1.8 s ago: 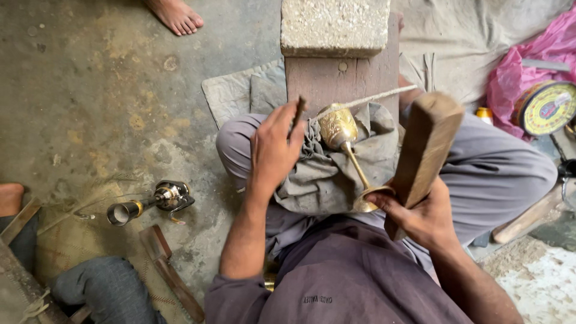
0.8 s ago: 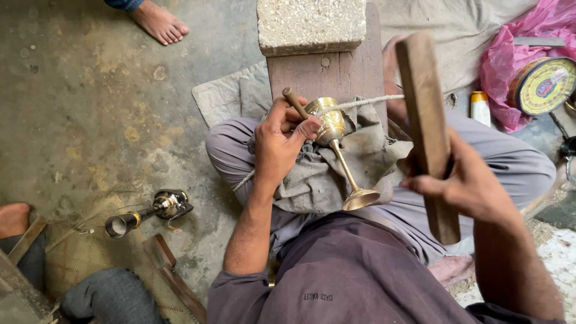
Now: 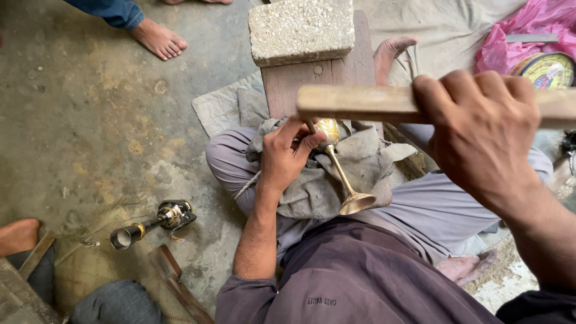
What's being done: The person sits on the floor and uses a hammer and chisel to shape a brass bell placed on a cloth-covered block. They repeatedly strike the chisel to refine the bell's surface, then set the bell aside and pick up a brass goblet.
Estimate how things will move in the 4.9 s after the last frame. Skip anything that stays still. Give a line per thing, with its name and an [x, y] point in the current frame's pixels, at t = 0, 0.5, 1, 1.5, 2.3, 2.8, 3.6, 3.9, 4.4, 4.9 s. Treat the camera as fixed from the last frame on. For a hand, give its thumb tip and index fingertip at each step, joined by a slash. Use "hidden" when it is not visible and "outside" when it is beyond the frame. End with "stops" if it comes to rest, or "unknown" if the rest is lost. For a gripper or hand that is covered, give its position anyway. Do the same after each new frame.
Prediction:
wooden mallet stick: [436, 105] [444, 69] [462, 97] [461, 103] [473, 104] [470, 96] [467, 124] [470, 129] [469, 120] [478, 122]
metal chisel: [311, 127] [319, 107] [329, 112] [331, 120] [322, 121] [323, 122] [337, 121] [330, 121] [341, 115] [360, 113]
left hand: [323, 135]/[311, 121] [335, 122]/[318, 114] [343, 128]/[328, 108] [344, 134]/[334, 111] [336, 129]/[320, 122] [338, 132]/[324, 120] [347, 136]/[338, 112] [345, 131]/[331, 116] [357, 126]/[341, 107] [364, 130]/[359, 109]
right hand: [419, 99]/[435, 86] [455, 91]/[459, 56] [450, 105]/[447, 68] [459, 107]/[453, 82] [452, 97]/[454, 82] [434, 104]/[463, 79] [464, 128]/[466, 107] [466, 137]/[468, 111] [463, 127]/[461, 100] [472, 131]/[482, 107]

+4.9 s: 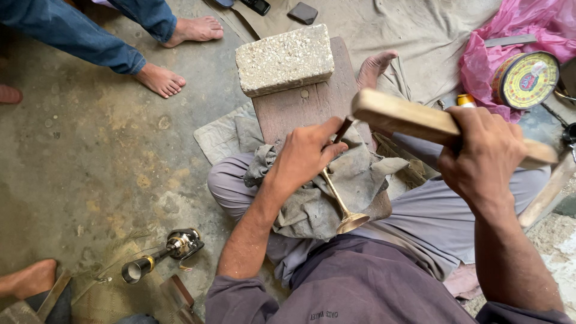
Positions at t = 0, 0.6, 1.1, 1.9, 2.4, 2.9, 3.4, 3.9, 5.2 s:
wooden mallet stick: [453, 130] [435, 137] [434, 139] [445, 142] [447, 146] [433, 145] [439, 169] [388, 204] hidden
metal chisel: [342, 131] [348, 134] [349, 139] [344, 136] [345, 140] [353, 137] [345, 140] [287, 162] [157, 289]
engraved brass goblet: [327, 177] [327, 178] [326, 180] [325, 181] [325, 181] [325, 183] [325, 185] [323, 176] [215, 221]
left hand: [348, 147]/[341, 128] [349, 152]/[346, 130] [349, 159]/[346, 136] [346, 153]/[337, 135] [346, 157]/[338, 137] [351, 156]/[347, 135] [344, 153]/[340, 132] [291, 171]/[283, 157] [164, 301]/[157, 254]
right hand: [450, 139]/[454, 116] [439, 149]/[439, 121] [439, 154]/[445, 132] [447, 146]/[452, 124] [445, 151]/[452, 129] [435, 163]/[443, 140] [439, 177]/[439, 158] [356, 243]/[354, 208] [256, 162]/[243, 167]

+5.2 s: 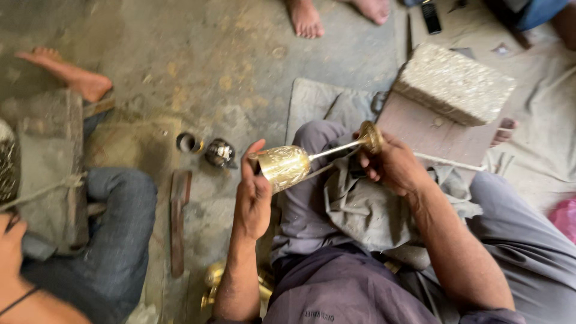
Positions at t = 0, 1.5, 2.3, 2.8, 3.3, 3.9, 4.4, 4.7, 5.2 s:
metal chisel: [256, 171] [244, 225] [218, 237] [203, 244] hidden hidden [181, 308] [187, 295] [200, 268]
engraved brass goblet: [309, 158] [196, 240] [179, 286] [185, 276] outside outside outside stops
plain brass cup: hidden [209, 282] [209, 282] [209, 282] [209, 282] [209, 282] [209, 282] [207, 288] [229, 252]
left hand: [268, 184]/[265, 145] [234, 225]/[232, 213] [168, 281]/[160, 274] [207, 241]/[201, 234] [161, 321]/outside outside [199, 300]/[177, 302] [217, 287]/[192, 285] [223, 270]/[213, 246]
right hand: [376, 141]/[359, 137] [341, 183]/[339, 169] [345, 180]/[341, 167] [342, 184]/[340, 172] unknown

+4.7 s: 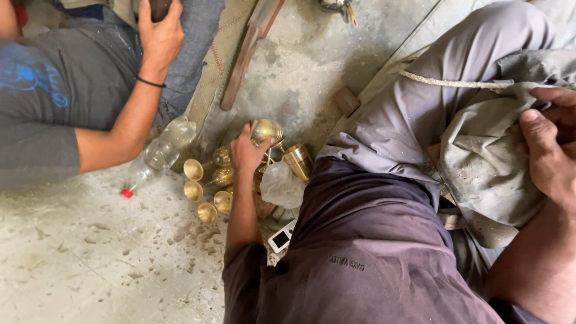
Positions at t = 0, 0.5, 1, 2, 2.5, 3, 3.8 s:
metal chisel: [252, 126] [291, 104] [468, 74] [404, 54] [424, 49] [553, 103] outside
plain brass cup: [265, 131] [324, 106] [495, 117] [571, 151] outside [543, 165] [554, 181]
plain brass cup: hidden [380, 102] outside [520, 33] [520, 72] stops
left hand: [277, 136]/[252, 120] [317, 119]/[309, 90] [488, 134]/[496, 70] [440, 46]/[420, 13] [449, 42]/[439, 35] outside outside
right hand: [532, 111]/[536, 96] [403, 156]/[448, 89] [479, 161]/[541, 88] [532, 161]/outside [541, 168]/outside [510, 200]/[564, 140] [551, 232]/[499, 162]

